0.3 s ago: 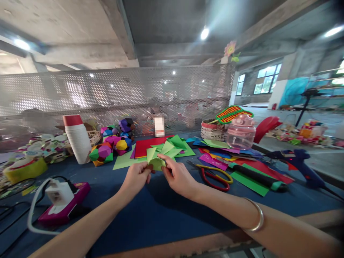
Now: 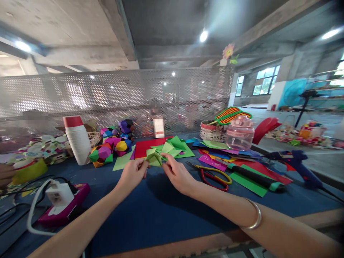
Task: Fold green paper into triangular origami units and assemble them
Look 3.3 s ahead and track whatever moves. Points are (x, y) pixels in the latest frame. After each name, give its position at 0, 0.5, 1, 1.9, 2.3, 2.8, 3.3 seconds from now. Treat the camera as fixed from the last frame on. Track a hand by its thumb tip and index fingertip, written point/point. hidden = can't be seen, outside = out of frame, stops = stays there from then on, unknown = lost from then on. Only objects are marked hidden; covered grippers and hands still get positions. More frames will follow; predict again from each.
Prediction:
small folded green origami unit: (154, 159) (132, 159) hidden hidden hidden (133, 162) (133, 162)
light green folded paper square: (150, 152) (150, 152) (155, 152) (165, 156) (164, 160) (161, 177) (160, 185)
left hand: (149, 160)/(147, 171) (134, 160)/(130, 155) (158, 163)/(158, 158) (154, 164)/(156, 155) (156, 170)/(157, 161) (151, 187)/(160, 183) (157, 200)/(164, 205)
right hand: (164, 164)/(160, 156) (167, 168)/(161, 159) (166, 170)/(160, 161) (172, 159)/(171, 145) (170, 176)/(160, 166) (169, 187)/(158, 184) (171, 214)/(169, 208)

